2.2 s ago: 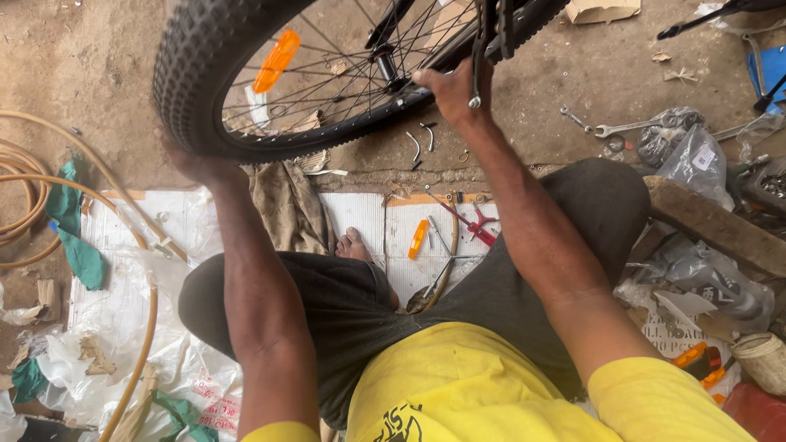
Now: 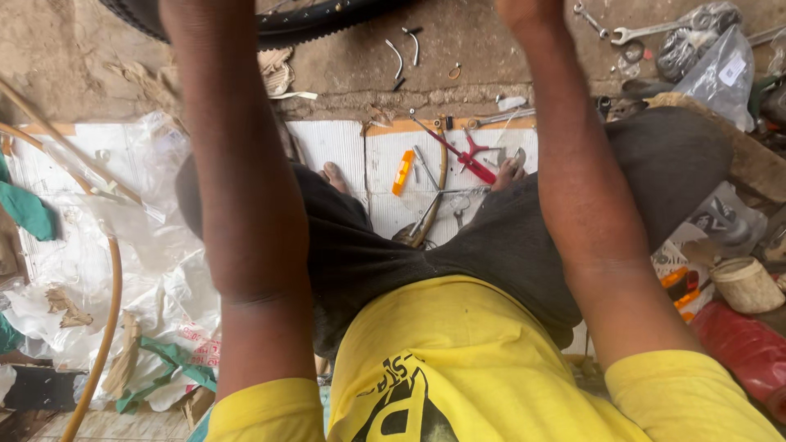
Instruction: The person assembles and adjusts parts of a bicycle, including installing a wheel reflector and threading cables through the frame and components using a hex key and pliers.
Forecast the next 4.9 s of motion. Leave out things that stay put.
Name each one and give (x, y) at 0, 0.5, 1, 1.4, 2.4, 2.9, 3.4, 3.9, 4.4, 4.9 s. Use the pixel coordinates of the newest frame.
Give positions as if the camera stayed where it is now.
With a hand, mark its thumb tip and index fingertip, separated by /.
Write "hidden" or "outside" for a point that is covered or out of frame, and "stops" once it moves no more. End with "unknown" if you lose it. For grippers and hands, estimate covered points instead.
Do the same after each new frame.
orange spoke reflector: (403, 172) (399, 161) (366, 95) (346, 162) (295, 131) outside outside outside outside hidden

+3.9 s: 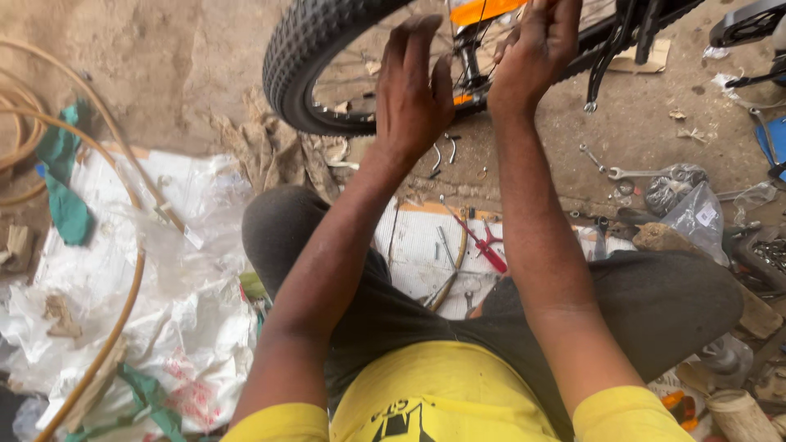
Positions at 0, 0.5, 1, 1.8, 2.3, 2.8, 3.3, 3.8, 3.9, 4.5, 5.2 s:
orange spoke reflector: (488, 9) (467, 10) (487, 26) (524, 57) (512, 65) outside outside outside outside outside outside
left hand: (435, 57)/(431, 21) (457, 41)/outside (468, 4)/(464, 10) (474, 62)/(488, 77) (474, 73)/(483, 58) (448, 26)/(451, 6) (449, 30)/outside (452, 27)/outside (457, 20)/outside (461, 11)/(455, 27) (470, 11)/outside
right hand: outside/(526, 12) outside/(509, 23) outside/(520, 16) (472, 102)/(483, 105) (510, 82)/(503, 70) (532, 13)/(525, 6) (516, 3)/(505, 0) outside outside/(496, 3) (454, 183)/(448, 177) (494, 21)/(498, 6)

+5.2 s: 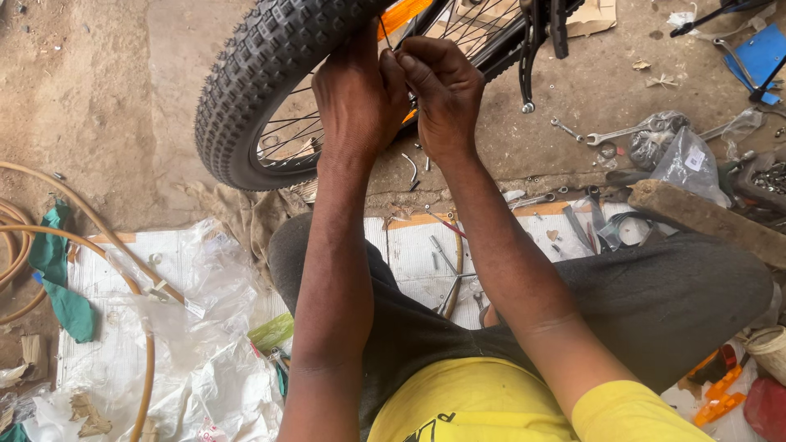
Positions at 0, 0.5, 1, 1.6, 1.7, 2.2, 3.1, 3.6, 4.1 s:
black bicycle front wheel with knobby tire and fork: (387, 68) (387, 68) (387, 68) (387, 68) (387, 68) (383, 66) (367, 90) (327, 110) (327, 110)
orange spoke reflector: (403, 14) (406, 16) (410, 16) (411, 16) (415, 14) (391, 61) stops
left hand: (382, 55)/(375, 10) (406, 49)/(384, 18) (409, 44)/(388, 32) (406, 43)/(386, 30) (406, 39)/(389, 23) (412, 41)/(364, 8) (547, 114)/(518, 133) (532, 141)/(514, 149) (509, 157)/(489, 159)
right hand: (407, 60)/(407, 45) (405, 46)/(402, 41) (404, 44)/(419, 29) (397, 34)/(410, 1) (400, 33)/(409, 5) (459, 125)/(458, 122) (533, 102)/(529, 89) (528, 132)/(530, 109) (520, 141)/(527, 130)

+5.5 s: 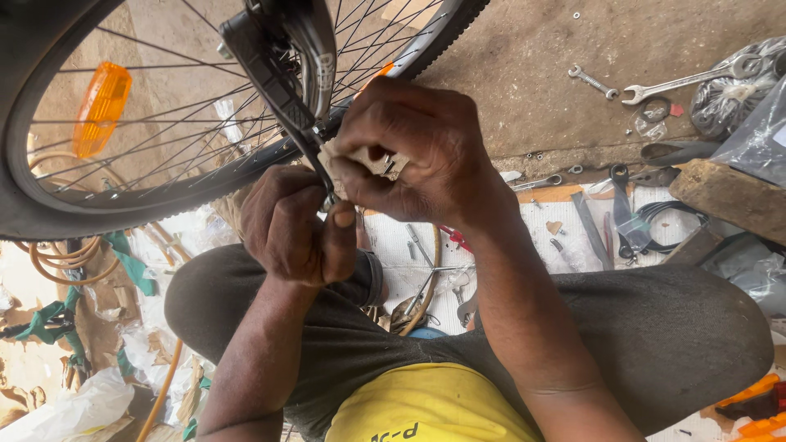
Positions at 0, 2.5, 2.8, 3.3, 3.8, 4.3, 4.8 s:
red three-way hex key: hidden (494, 235) (389, 220) outside (5, 361) (78, 309) outside
left hand: (344, 196)/(325, 193) (241, 73)/(259, 103) (193, 36)/(237, 52) outside (252, 6)/(264, 25) outside/(295, 22) (300, 7)/(296, 22)
right hand: (332, 164)/(344, 152) (482, 212)/(492, 205) (466, 143)/(478, 135) (344, 207)/(330, 167) (322, 185)/(309, 148) (349, 165)/(346, 124) (294, 206)/(279, 141)

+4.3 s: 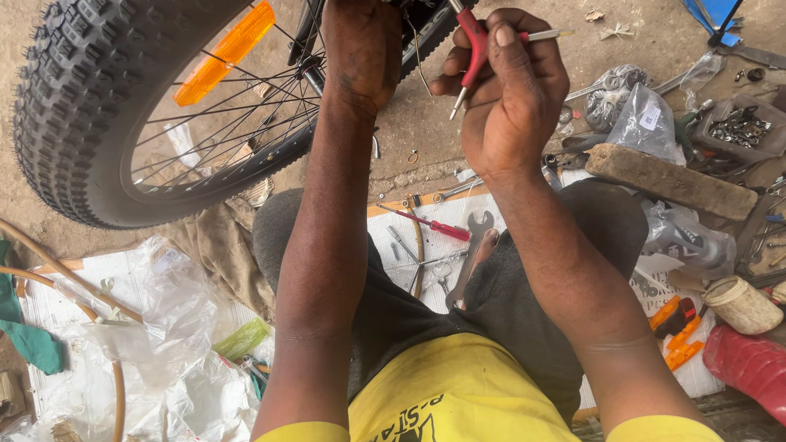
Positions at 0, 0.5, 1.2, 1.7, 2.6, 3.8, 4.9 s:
red three-way hex key: (479, 41) (474, 52) (487, 60) (482, 55) (482, 49) (479, 50) (487, 42)
left hand: outside/(398, 4) (389, 1)/(398, 5) (403, 15)/outside outside outside outside (415, 10)/(418, 12)
right hand: (511, 36)/(496, 22) (499, 47)/(482, 19) (470, 35)/outside (464, 57)/outside (523, 57)/(468, 76) (461, 62)/(477, 34) (513, 54)/(490, 86)

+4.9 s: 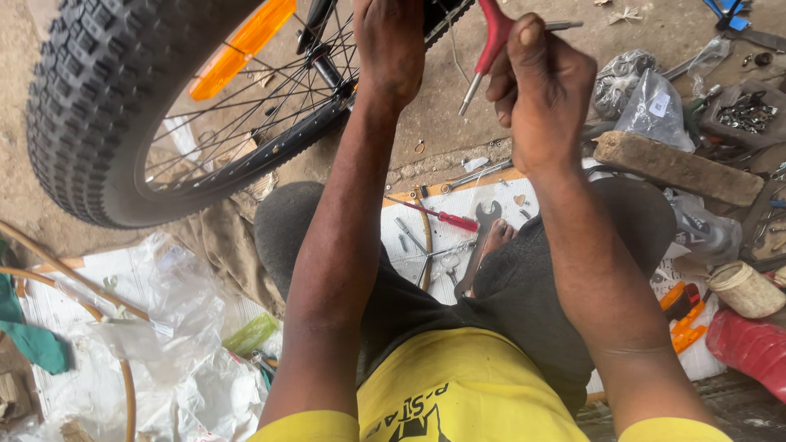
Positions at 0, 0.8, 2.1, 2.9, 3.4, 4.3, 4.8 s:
black bicycle front wheel with knobby tire and fork: (270, 68) (270, 68) (262, 50) (329, 90) (321, 73) (324, 37) (336, 37)
red three-way hex key: (500, 27) (478, 37) (497, 91) (725, 2) (643, 62) (517, 18) (516, 22)
left hand: outside outside outside (552, 15)/outside outside/(534, 9) outside outside
right hand: (528, 40)/(501, 74) (474, 70)/(496, 32) (490, 103)/(473, 95) (713, 15)/(686, 18) (625, 69)/(649, 31) (521, 20)/outside (525, 23)/outside

